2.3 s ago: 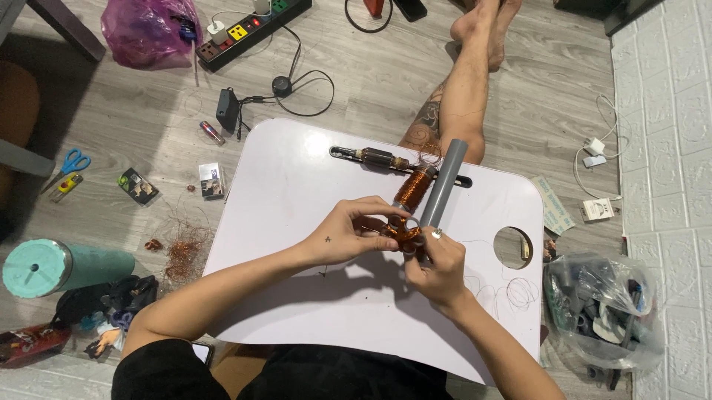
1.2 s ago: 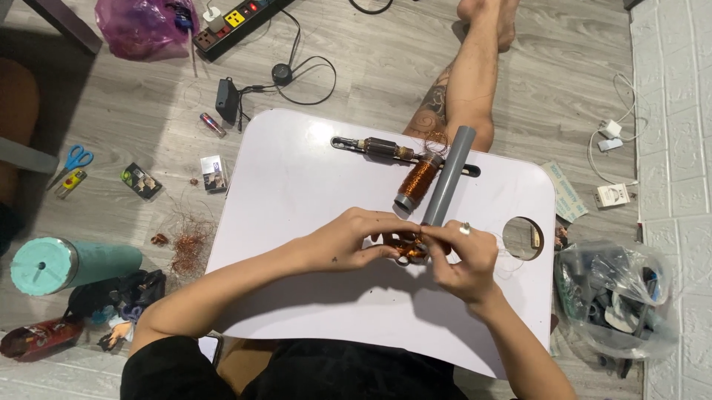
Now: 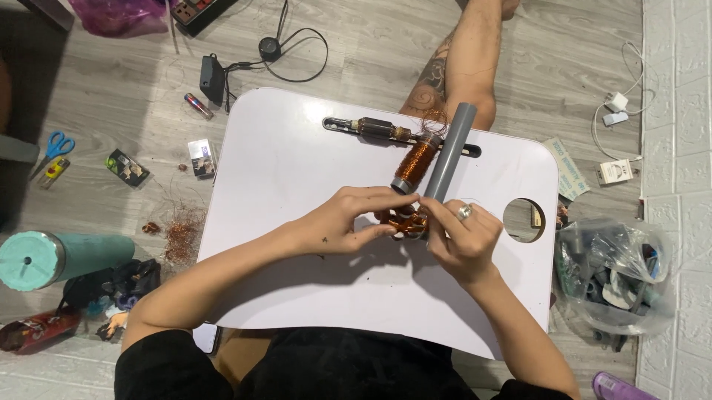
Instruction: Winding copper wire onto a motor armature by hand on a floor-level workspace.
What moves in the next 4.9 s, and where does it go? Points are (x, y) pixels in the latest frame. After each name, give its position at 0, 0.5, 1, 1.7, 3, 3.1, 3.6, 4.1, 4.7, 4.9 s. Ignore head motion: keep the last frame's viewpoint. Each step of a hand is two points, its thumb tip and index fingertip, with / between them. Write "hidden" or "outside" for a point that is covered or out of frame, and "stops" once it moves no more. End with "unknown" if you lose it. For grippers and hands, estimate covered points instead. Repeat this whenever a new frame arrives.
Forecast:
copper-wound motor core: (405, 221) (387, 183) (402, 223) (388, 190) (385, 195) (388, 197) (391, 232) (392, 234) (380, 208) (377, 204)
thin copper wire strand: (421, 201) (391, 217) (422, 207) (394, 216) (401, 212) (409, 212) (426, 213) (415, 206) stops
left hand: (396, 227)/(420, 200) (394, 199)/(390, 162) (395, 233)/(419, 208) (398, 203)/(391, 169) (395, 204)/(400, 172) (392, 206)/(403, 176) (387, 247)/(414, 226) (383, 237)/(408, 229) (393, 209)/(405, 193) (390, 203)/(404, 188)
right hand: (434, 202)/(422, 202) (402, 224)/(396, 225) (442, 204)/(427, 205) (400, 224)/(393, 225) (407, 222)/(405, 217) (418, 223)/(414, 218) (444, 212)/(432, 210) (424, 210)/(419, 205) (419, 217)/(425, 200) (426, 206)/(427, 208)

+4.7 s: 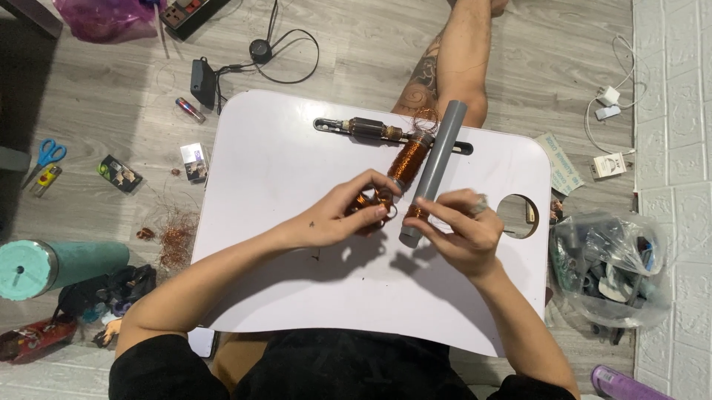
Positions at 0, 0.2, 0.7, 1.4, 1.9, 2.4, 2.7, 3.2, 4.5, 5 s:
copper-wound motor core: (373, 207) (370, 203) (369, 201) (364, 199) (368, 208) (358, 193) (364, 204) (369, 218) (358, 212) (362, 218)
thin copper wire strand: (407, 204) (405, 206) (414, 199) (415, 201) (415, 195) (393, 204) (400, 208) (404, 232) (394, 243) (389, 251)
left hand: (386, 207)/(398, 191) (382, 202)/(397, 186) (382, 198)/(395, 184) (383, 197)/(393, 197) (387, 209)/(392, 210) (378, 189)/(383, 186) (383, 201)/(387, 200) (387, 219)/(382, 214) (381, 217)/(380, 223) (380, 216)/(378, 216)
right hand: (412, 215)/(418, 198) (419, 204)/(420, 206) (438, 190)/(436, 193) (432, 199)/(431, 201) (438, 184)/(429, 186) (390, 225)/(396, 213) (405, 217)/(403, 214) (423, 221)/(419, 198) (418, 209)/(400, 190) (457, 252)/(411, 188)

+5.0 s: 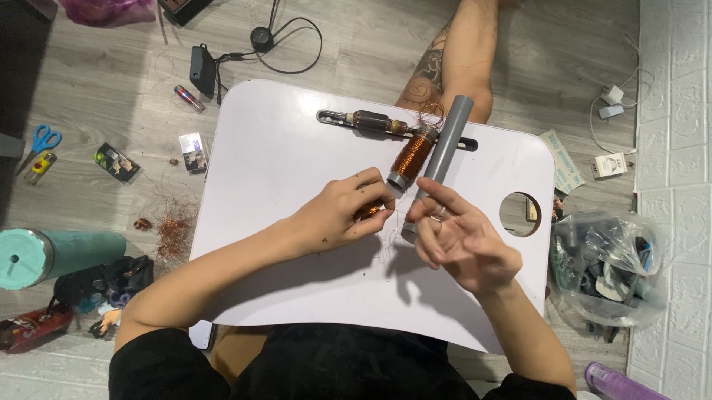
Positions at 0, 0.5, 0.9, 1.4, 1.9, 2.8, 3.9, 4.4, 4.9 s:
copper-wound motor core: (369, 210) (373, 218) (372, 211) (376, 205) hidden hidden hidden hidden (378, 177)
thin copper wire strand: (393, 244) (390, 258) (389, 270) (398, 265) stops
left hand: (388, 209)/(385, 209) (394, 222)/(389, 221) (392, 227)/(389, 227) (400, 211)/(397, 211) (378, 182)/(377, 199) (372, 185)/(370, 201) (385, 183)/(379, 197) (409, 176)/(402, 190) (393, 161)/(390, 176)
right hand: (467, 247)/(420, 181) (416, 247)/(419, 207) (429, 213)/(409, 216) (422, 212)/(419, 204) (438, 330)/(415, 343) (416, 214)/(407, 206) (486, 236)/(490, 217) (553, 245)/(571, 217) unknown

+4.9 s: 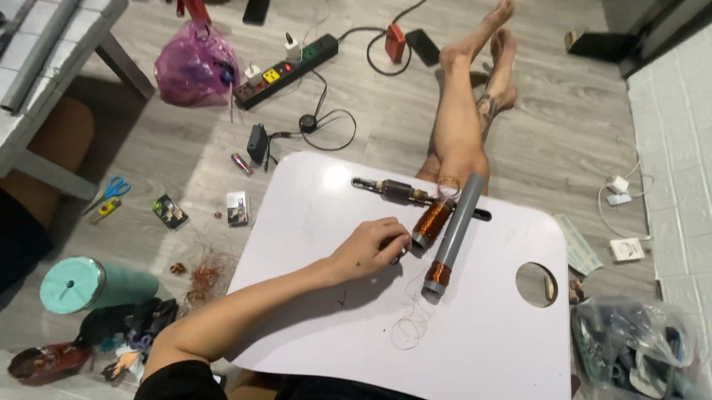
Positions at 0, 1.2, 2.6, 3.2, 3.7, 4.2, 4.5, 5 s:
copper-wound motor core: (395, 247) (413, 275) (422, 260) (425, 273) (415, 238) (420, 276) (417, 246) (420, 269)
thin copper wire strand: (414, 319) (435, 331) (428, 272) (432, 263) (421, 274) (432, 264) (413, 273) (435, 263)
left hand: (409, 233)/(405, 246) (423, 285)/(427, 273) (421, 267)/(431, 240) (420, 285)/(430, 252) (415, 252)/(410, 223) (416, 285)/(434, 265) (413, 262)/(417, 230) (411, 274)/(427, 254)

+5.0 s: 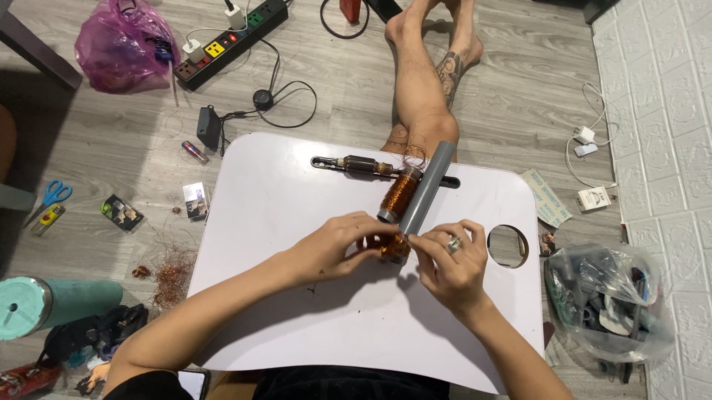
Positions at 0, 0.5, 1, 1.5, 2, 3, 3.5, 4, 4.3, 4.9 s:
copper-wound motor core: (387, 244) (387, 245) (367, 198) (358, 186) (278, 128) (358, 193) (349, 191) (364, 206) (376, 217) (372, 216)
long gray pipe with copper coil: (421, 199) (421, 199) (421, 199) (421, 199) (421, 199) (440, 200) stops
thin copper wire strand: (406, 237) (399, 234) (393, 232) (388, 245) (444, 232) (403, 237) (403, 240) (400, 247) (379, 252) (396, 250)
left hand: (379, 251)/(394, 228) (383, 255)/(399, 228) (364, 209)/(374, 180) (350, 194)/(360, 171) (278, 143)/(275, 113) (354, 203)/(358, 165) (348, 202)/(353, 167) (360, 212)/(367, 179) (370, 221)/(382, 190) (364, 225)/(377, 196)
right hand: (416, 239)/(410, 239) (404, 241)/(397, 240) (396, 250)/(397, 234) (428, 265)/(427, 243) (462, 230)/(453, 226) (441, 227)/(474, 182) (416, 251)/(413, 242) (412, 245)/(405, 246) (392, 257)/(389, 257) (403, 246)/(396, 244)

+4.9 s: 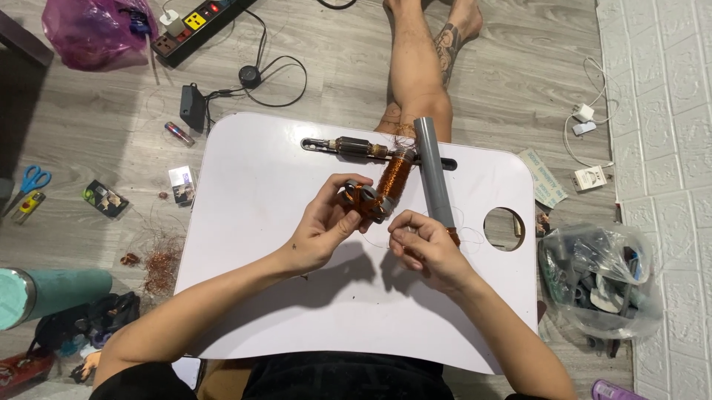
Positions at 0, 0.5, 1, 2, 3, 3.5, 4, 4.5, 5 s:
copper-wound motor core: (364, 201) (366, 208) (364, 214) (323, 176) (336, 182) (358, 215) (354, 209) (363, 212) (365, 214)
thin copper wire strand: (390, 236) (396, 233) (397, 226) (372, 215) (391, 221) (392, 231) (388, 225) (391, 232) (386, 241)
left hand: (355, 211)/(368, 180) (362, 216)/(364, 194) (379, 236)/(393, 221) (354, 183)/(359, 180) (360, 195)/(361, 197) (390, 234)/(391, 232) (386, 227)/(390, 221) (389, 237)/(398, 226) (382, 250)/(380, 241)
right hand: (397, 231)/(391, 229) (411, 223)/(404, 220) (412, 221)/(406, 217) (395, 239)/(389, 238) (421, 218)/(412, 217) (377, 240)/(384, 230) (395, 226)/(389, 229) (392, 238)/(385, 240) (390, 235)/(386, 239)

